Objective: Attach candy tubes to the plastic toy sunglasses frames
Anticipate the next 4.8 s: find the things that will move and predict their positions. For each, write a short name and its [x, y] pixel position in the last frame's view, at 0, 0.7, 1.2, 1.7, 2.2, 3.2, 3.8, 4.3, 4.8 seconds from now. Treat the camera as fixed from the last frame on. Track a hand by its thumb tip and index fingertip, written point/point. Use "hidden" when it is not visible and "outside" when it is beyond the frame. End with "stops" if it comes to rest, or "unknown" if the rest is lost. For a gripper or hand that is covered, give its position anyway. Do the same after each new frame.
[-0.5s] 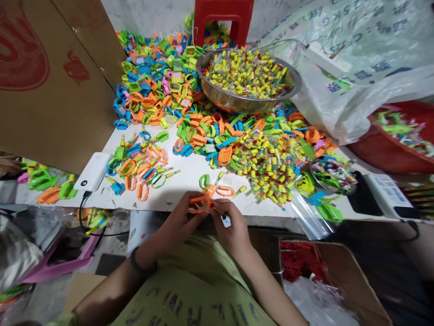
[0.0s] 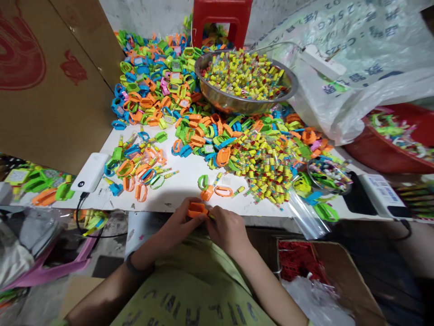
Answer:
orange plastic toy frame: [197, 210] [155, 174] hidden hidden hidden hidden hidden hidden hidden
candy tube with yellow label: [211, 215] [173, 173] hidden hidden hidden hidden hidden hidden hidden
green plastic toy frame: [203, 182] [203, 182] [204, 183] [198, 186] [193, 203] [197, 212] [166, 185] hidden hidden
candy tube with yellow label: [238, 191] [236, 191] [235, 191] [224, 201] [217, 208] [209, 215] [182, 183] hidden hidden
left hand: [205, 214]/[203, 204] [163, 174]/[156, 164] [205, 191]/[210, 179] [197, 184]/[199, 177] [210, 215]/[202, 196] [210, 218]/[205, 200] [177, 186]/[171, 171] [202, 194]/[201, 182] [218, 209]/[215, 196]
right hand: [208, 216]/[209, 217] [230, 193]/[230, 187] [232, 195]/[235, 197] [225, 203]/[219, 198] [217, 210]/[215, 203] [210, 218]/[210, 219] [219, 195]/[217, 184] [212, 176]/[214, 181] [216, 184]/[214, 178]

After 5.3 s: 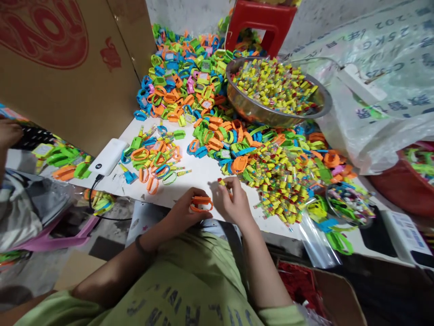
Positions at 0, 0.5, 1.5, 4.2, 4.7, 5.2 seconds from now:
orange plastic toy frame: [201, 204] [203, 205] [182, 181] hidden hidden hidden
candy tube with yellow label: [222, 182] [223, 210] [200, 188] hidden hidden hidden
orange plastic toy frame: hidden hidden hidden hidden [243, 92] [219, 201]
left hand: [212, 213]/[205, 200] [215, 213]/[205, 197] [191, 183]/[185, 174] [211, 106]/[210, 111] [231, 111]/[237, 95] [188, 136]/[197, 123]
right hand: [221, 186]/[220, 184] [223, 211]/[223, 206] [227, 205]/[237, 193] [244, 201]/[238, 200] [244, 201]/[242, 199] [244, 201]/[242, 200]

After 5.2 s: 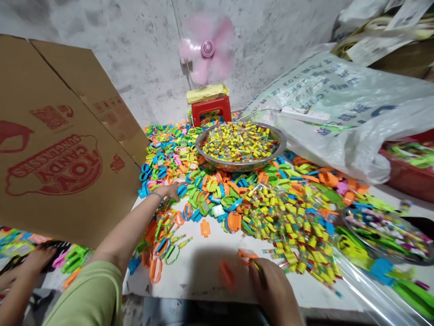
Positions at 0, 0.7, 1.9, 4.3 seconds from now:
orange plastic toy frame: [227, 273] [231, 253] stops

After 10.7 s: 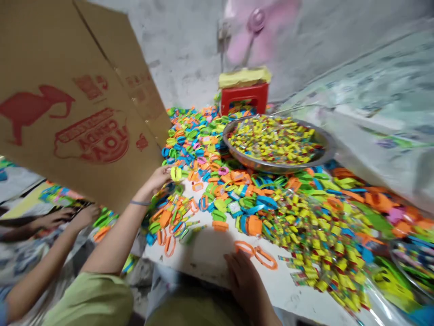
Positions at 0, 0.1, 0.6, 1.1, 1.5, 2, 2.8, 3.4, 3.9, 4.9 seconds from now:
yellow plastic toy frame: [176, 173] [150, 186] [104, 258] hidden hidden hidden hidden hidden hidden hidden
left hand: [173, 175]/[173, 169] [152, 185]/[152, 177] [118, 243]/[120, 242] [107, 253]/[104, 257] [187, 193]/[189, 176] [206, 170]/[204, 167] [224, 169]/[226, 163] [222, 184]/[221, 181] [185, 163]/[184, 161] [206, 194]/[208, 184]
right hand: [236, 267]/[224, 256] [232, 267]/[224, 257] [226, 269]/[221, 261] [230, 265]/[222, 259] [230, 266]/[223, 260] [236, 266]/[223, 257] stops

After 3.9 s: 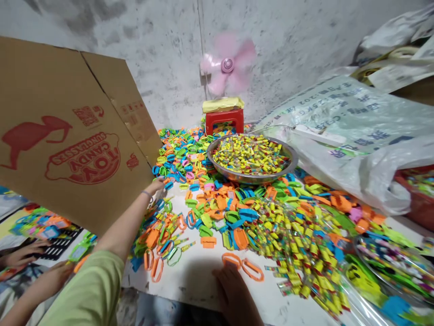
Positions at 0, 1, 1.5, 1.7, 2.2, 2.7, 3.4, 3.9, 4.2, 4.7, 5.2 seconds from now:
candy tube with yellow label: hidden [219, 257] [221, 255] [220, 253] [221, 254] [221, 255] [218, 256] [215, 259] [215, 260] [217, 258] [226, 272]
orange plastic toy frame: [208, 242] [208, 242] [208, 242] [208, 242] [208, 242] [208, 242] [208, 242] [208, 242] [208, 242] [208, 242] [212, 255]
blue plastic toy frame: hidden hidden hidden hidden hidden [227, 182] [187, 194] [75, 306] hidden hidden hidden
left hand: [173, 179]/[172, 178] [193, 208]/[195, 198] [176, 180]/[174, 177] [175, 176]/[173, 174] [183, 177]/[187, 171] [222, 205]/[230, 186] [181, 196]/[182, 188] [75, 292]/[75, 296] unknown
right hand: [223, 280]/[211, 272] [221, 280]/[210, 271] [223, 281]/[213, 269] [222, 278]/[213, 270] [221, 280]/[210, 271] [220, 278]/[213, 276] [218, 278]/[212, 275] [211, 285]/[209, 276] [212, 283]/[210, 275] [217, 277]/[212, 265] [226, 278]/[222, 265]

